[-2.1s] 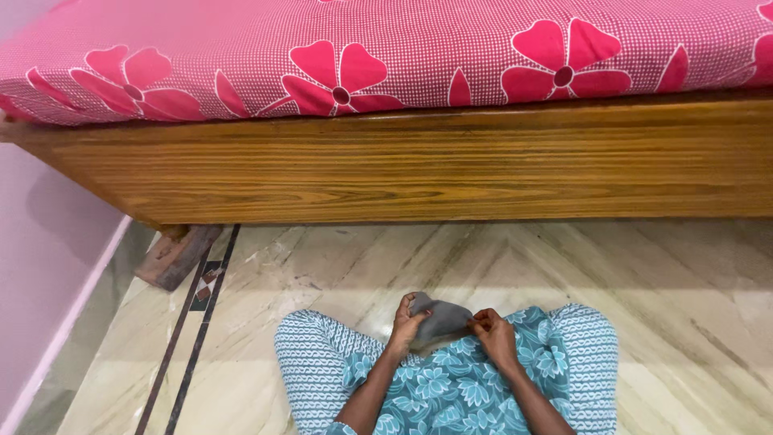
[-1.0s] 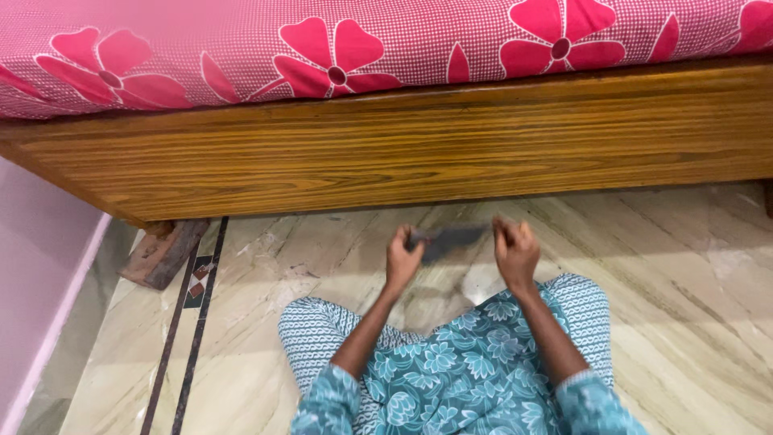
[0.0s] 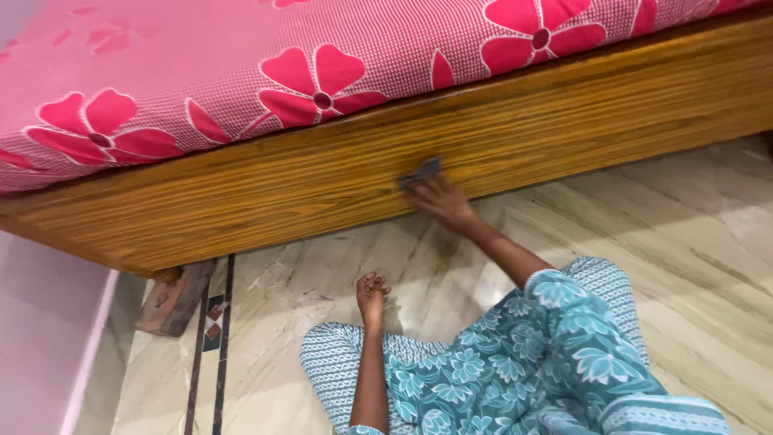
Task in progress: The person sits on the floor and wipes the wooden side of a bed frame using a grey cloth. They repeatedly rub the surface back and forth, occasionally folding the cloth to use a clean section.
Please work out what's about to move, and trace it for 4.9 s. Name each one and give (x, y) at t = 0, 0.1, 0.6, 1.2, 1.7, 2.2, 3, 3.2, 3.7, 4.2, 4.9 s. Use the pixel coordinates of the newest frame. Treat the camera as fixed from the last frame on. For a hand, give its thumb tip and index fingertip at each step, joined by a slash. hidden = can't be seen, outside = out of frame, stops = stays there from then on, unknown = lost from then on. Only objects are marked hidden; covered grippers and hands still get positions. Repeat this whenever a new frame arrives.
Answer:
grey cloth: (423, 173) (481, 166) (565, 126) (387, 142) (549, 87) (719, 47) (580, 165) (532, 169) (410, 141) (510, 168) (525, 192)
left hand: (379, 274)/(374, 270) (381, 276)/(375, 270) (389, 280)/(385, 271) (383, 286)/(380, 278) (385, 285)/(382, 276) (394, 281)/(389, 275) (396, 279)/(395, 271) (397, 278)/(396, 270) (396, 279)/(395, 271) (399, 278)/(398, 270) (404, 281)/(404, 273)
right hand: (431, 202)/(406, 194) (465, 200)/(456, 180) (541, 121)/(593, 99) (402, 162)/(379, 145) (552, 88)/(564, 66) (720, 67)/(772, 21) (562, 160)/(607, 143) (513, 172)/(551, 153) (406, 169)/(401, 140) (492, 189)/(495, 172) (519, 172)/(549, 153)

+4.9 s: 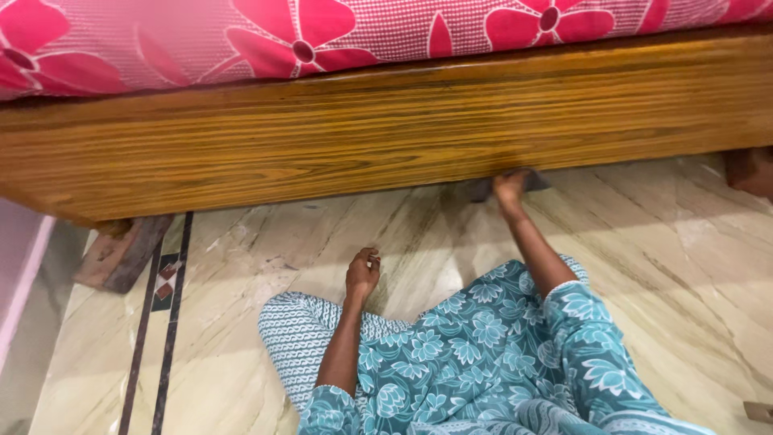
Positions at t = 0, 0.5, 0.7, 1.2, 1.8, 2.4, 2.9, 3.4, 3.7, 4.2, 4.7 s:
grey cloth: (507, 184) (382, 234) (393, 259) (400, 266) (419, 261) (434, 155) (323, 113) (231, 165) (313, 182) (321, 124) (288, 173)
left hand: (375, 260)/(375, 251) (359, 248)/(365, 246) (364, 252)/(368, 243) (372, 258)/(376, 250) (375, 256)/(372, 252) (426, 159)/(418, 141) (355, 109)/(298, 95) (247, 146)/(192, 165) (329, 168)/(281, 182) (364, 135)/(303, 99) (309, 161)/(251, 170)
right hand: (505, 162)/(536, 147) (398, 230)/(394, 226) (415, 256)/(417, 247) (426, 272)/(421, 269) (443, 249)/(444, 247) (458, 233)/(452, 228) (448, 239)/(442, 237) (440, 247)/(434, 245) (439, 246)/(434, 245) (439, 247)/(432, 246) (469, 234)/(462, 225)

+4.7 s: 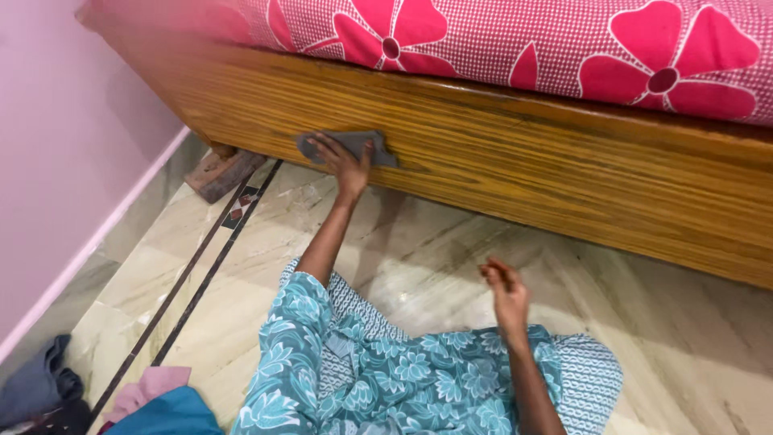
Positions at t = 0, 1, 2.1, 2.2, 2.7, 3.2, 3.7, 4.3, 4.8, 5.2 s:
grey cloth: (348, 146) (456, 110) (408, 102) (414, 99) (515, 130) outside outside (719, 204) (496, 131) (480, 173)
left hand: (370, 142)/(317, 133) (485, 127)/(476, 87) (371, 91)/(377, 70) (359, 83)/(365, 64) (404, 99)/(405, 78) (414, 107)/(396, 73) (401, 108)/(383, 73) (424, 106)/(413, 74) stops
right hand: (492, 272)/(490, 260) (479, 316)/(476, 299) (399, 109)/(389, 81) (392, 105)/(375, 74) (530, 123)/(532, 100) outside outside (770, 198)/outside (498, 138)/(517, 109) (468, 200)/(466, 179)

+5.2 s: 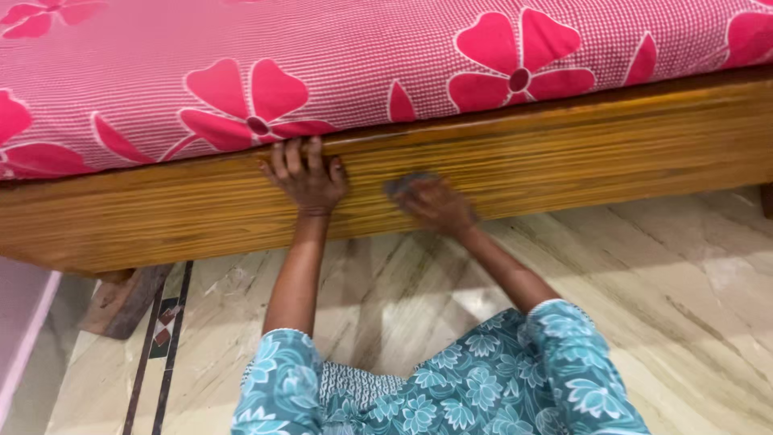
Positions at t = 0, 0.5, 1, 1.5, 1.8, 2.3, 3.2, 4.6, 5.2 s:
grey cloth: (408, 186) (624, 183) (466, 221) (382, 228) (377, 234) (545, 177) (538, 174) (632, 156) (535, 181)
right hand: (409, 214)/(399, 196) (643, 174)/(678, 164) (466, 219)/(498, 215) (377, 227)/(408, 214) (410, 216)/(398, 218) (508, 182)/(543, 174) (521, 190)/(532, 170) (630, 153)/(670, 140) (528, 179)/(563, 176)

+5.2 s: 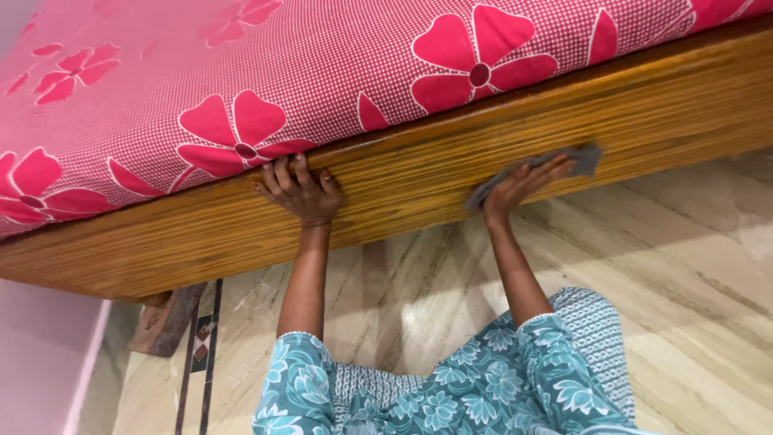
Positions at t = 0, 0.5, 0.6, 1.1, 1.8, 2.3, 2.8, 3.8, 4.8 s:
grey cloth: (535, 167) (508, 106) (433, 135) (405, 138) (685, 65) (686, 77) (713, 120) (384, 193) (486, 150)
right hand: (527, 166)/(564, 158) (496, 127)/(500, 122) (406, 152)/(403, 140) (385, 153)/(383, 136) (671, 65)/(703, 37) (707, 50)/(745, 7) (746, 92)/outside (391, 219)/(377, 202) (472, 163)/(486, 138)

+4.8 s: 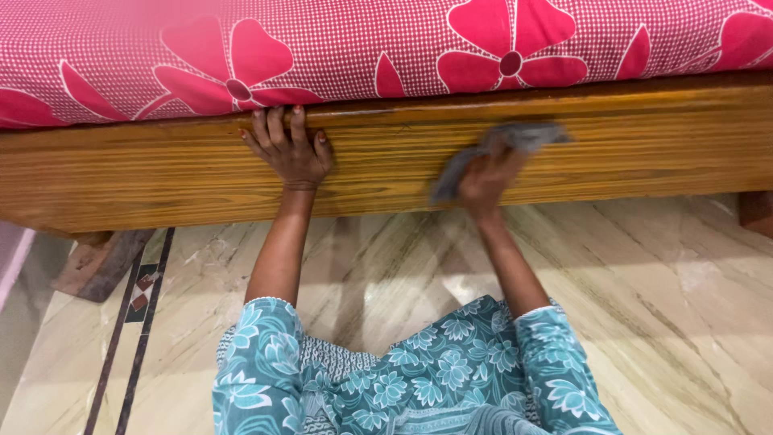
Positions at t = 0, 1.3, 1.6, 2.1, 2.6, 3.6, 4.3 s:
grey cloth: (498, 145) (415, 191) (532, 193) (436, 214) (438, 279) (402, 301) (394, 299)
left hand: (318, 131)/(295, 105) (320, 129)/(295, 102) (322, 127)/(297, 102) (321, 126)/(299, 101) (326, 235)/(327, 224) (368, 303)/(375, 301) (365, 308)/(356, 295)
right hand: (480, 156)/(502, 133) (415, 207)/(408, 195) (525, 190)/(560, 184) (448, 205)/(454, 197) (468, 266)/(449, 263) (431, 297)/(430, 288) (432, 291)/(431, 280)

